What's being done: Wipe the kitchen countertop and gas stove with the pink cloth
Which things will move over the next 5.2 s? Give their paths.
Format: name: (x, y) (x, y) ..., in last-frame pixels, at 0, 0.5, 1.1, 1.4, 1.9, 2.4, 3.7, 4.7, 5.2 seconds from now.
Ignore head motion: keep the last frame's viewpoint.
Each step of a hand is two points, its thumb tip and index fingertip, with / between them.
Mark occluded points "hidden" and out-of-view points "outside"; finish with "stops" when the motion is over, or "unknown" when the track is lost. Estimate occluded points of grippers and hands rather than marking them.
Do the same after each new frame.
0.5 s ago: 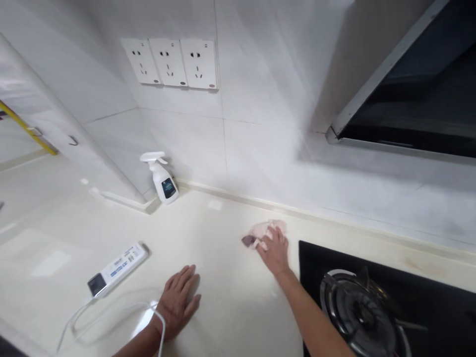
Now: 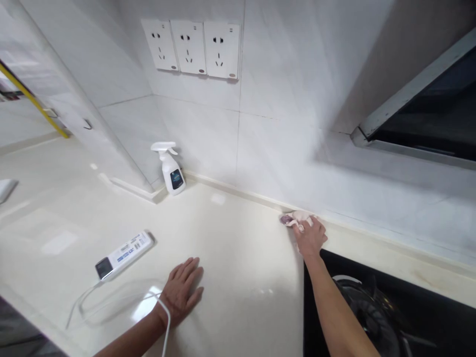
pink cloth: (297, 220) (298, 231) (283, 297) outside (278, 316) (312, 226) (292, 301) (306, 346) (248, 318)
right hand: (295, 227)/(296, 226) (292, 240)/(293, 238) (271, 316)/(273, 311) outside (268, 327)/(267, 319) (317, 232)/(316, 231) (275, 312)/(280, 309) (288, 344)/(303, 330) (235, 327)/(248, 303)

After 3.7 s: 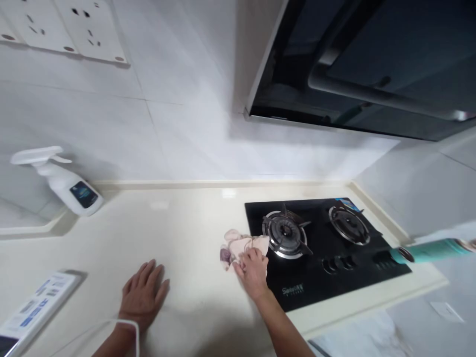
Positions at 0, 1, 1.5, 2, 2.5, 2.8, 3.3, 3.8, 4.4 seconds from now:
pink cloth: (245, 248) (259, 267) (217, 278) (283, 325) (307, 299) (238, 321) (199, 301) (212, 295) outside
left hand: (162, 281)/(160, 268) (165, 279)/(162, 266) (165, 280)/(162, 267) (164, 278)/(163, 266) (165, 280)/(163, 268) (166, 282)/(164, 269) (184, 316)/(184, 292) (225, 307)/(222, 279) (86, 348)/(72, 331)
right hand: (235, 262)/(238, 258) (249, 275)/(256, 261) (208, 292)/(213, 270) (294, 337)/(295, 320) (300, 304)/(311, 295) (222, 344)/(226, 318) (215, 288)/(214, 272) (247, 268)/(248, 254) (248, 271)/(249, 254)

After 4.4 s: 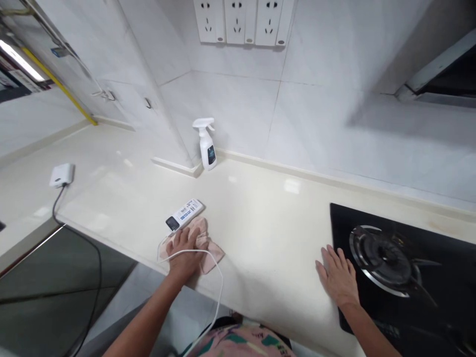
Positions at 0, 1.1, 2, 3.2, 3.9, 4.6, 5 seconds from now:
pink cloth: (195, 248) (249, 215) (236, 234) (275, 247) (289, 246) (319, 279) (385, 312)
white power bank with cable: (185, 214) (185, 214) (185, 214) (258, 212) (288, 215) stops
left hand: (202, 244)/(197, 230) (259, 216)/(257, 205) (235, 223)/(231, 210) (262, 217)/(259, 203) (294, 254)/(286, 238) (335, 290)/(326, 268) (328, 284)/(324, 274)
right hand: (319, 264)/(322, 250) (319, 261)/(319, 249) (319, 264)/(320, 251) (319, 258)/(318, 246) (323, 263)/(324, 248) (329, 304)/(326, 276) (416, 340)/(411, 314)

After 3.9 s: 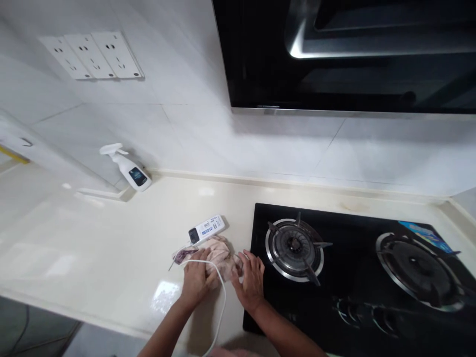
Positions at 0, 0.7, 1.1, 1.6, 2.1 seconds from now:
pink cloth: (210, 258) (235, 287) (297, 305) (294, 308) (309, 306)
left hand: (213, 266)/(210, 251) (237, 296)/(240, 274) (235, 291)/(238, 281) (192, 255)/(178, 245) (193, 258)/(190, 248)
right hand: (233, 271)/(238, 254) (235, 312)/(237, 283) (315, 328)/(314, 302) (296, 329)/(286, 301) (310, 327)/(310, 310)

